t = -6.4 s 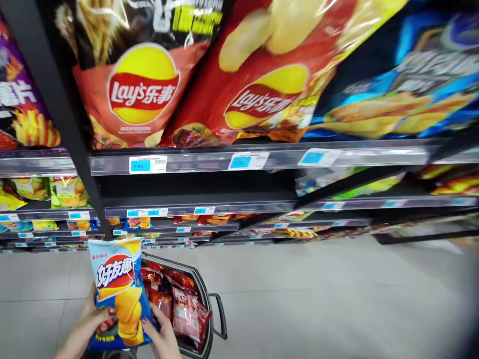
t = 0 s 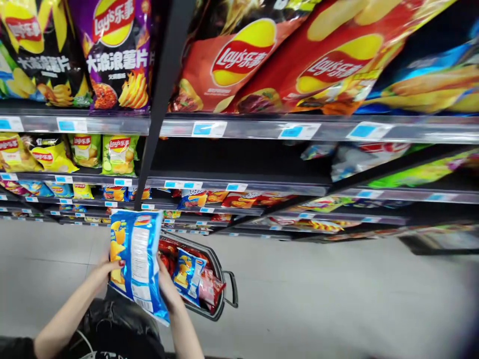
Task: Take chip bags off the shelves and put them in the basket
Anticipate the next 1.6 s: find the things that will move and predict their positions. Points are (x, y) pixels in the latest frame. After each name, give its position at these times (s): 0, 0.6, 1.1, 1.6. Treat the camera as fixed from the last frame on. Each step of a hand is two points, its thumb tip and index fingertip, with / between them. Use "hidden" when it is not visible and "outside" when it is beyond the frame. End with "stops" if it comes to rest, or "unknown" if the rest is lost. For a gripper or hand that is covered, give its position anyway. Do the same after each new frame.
blue Orion chip bag: (137, 261) (117, 284) (112, 287) (118, 278)
left hand: (126, 263)/(123, 248) (115, 263)/(117, 248) (112, 261)/(113, 250) (107, 289)/(107, 246)
right hand: (150, 260)/(143, 252) (136, 266)/(133, 254) (133, 264)/(126, 258) (135, 292)/(139, 260)

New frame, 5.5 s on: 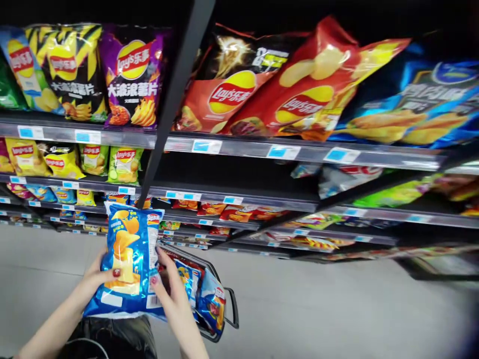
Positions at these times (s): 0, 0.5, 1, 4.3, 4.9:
blue Orion chip bag: (130, 262) (130, 274) (131, 266) (201, 287) (201, 287)
left hand: (121, 272)/(118, 246) (107, 270)/(114, 260) (108, 274)/(111, 253) unknown

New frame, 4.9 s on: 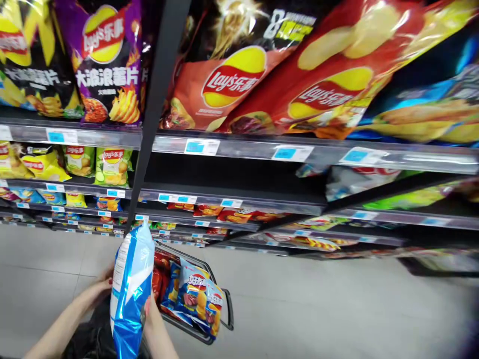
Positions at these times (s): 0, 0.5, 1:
blue Orion chip bag: (132, 289) (106, 302) (92, 310)
left hand: (113, 276)/(119, 265) (86, 307)/(93, 277) (78, 297)/(90, 276)

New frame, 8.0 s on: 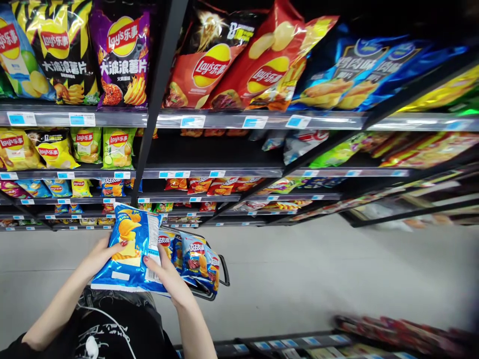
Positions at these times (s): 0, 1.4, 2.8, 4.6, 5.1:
blue Orion chip bag: (133, 250) (122, 226) (174, 242) (182, 231) (185, 232)
left hand: (127, 241)/(126, 232) (115, 250)/(113, 223) (153, 256)/(142, 246) (161, 185)/(161, 183) unknown
right hand: (145, 255)/(148, 237) (133, 263)/(142, 237) (171, 249)/(181, 240) (181, 236)/(186, 230) (188, 250)/(192, 242)

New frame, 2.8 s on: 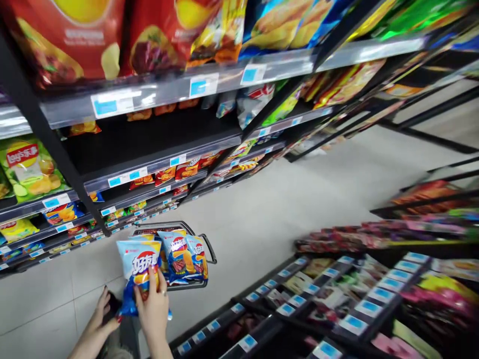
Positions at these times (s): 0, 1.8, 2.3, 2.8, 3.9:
blue Orion chip bag: (141, 273) (154, 242) (156, 242) (161, 241) hidden
blue Orion chip bag: hidden hidden hidden (128, 189) (157, 255)
left hand: (115, 315)/(106, 293) (116, 196)/(117, 192) unknown
right hand: (140, 287)/(149, 268) (154, 250)/(157, 239) (164, 265)/(167, 254) (173, 259)/(175, 248) unknown

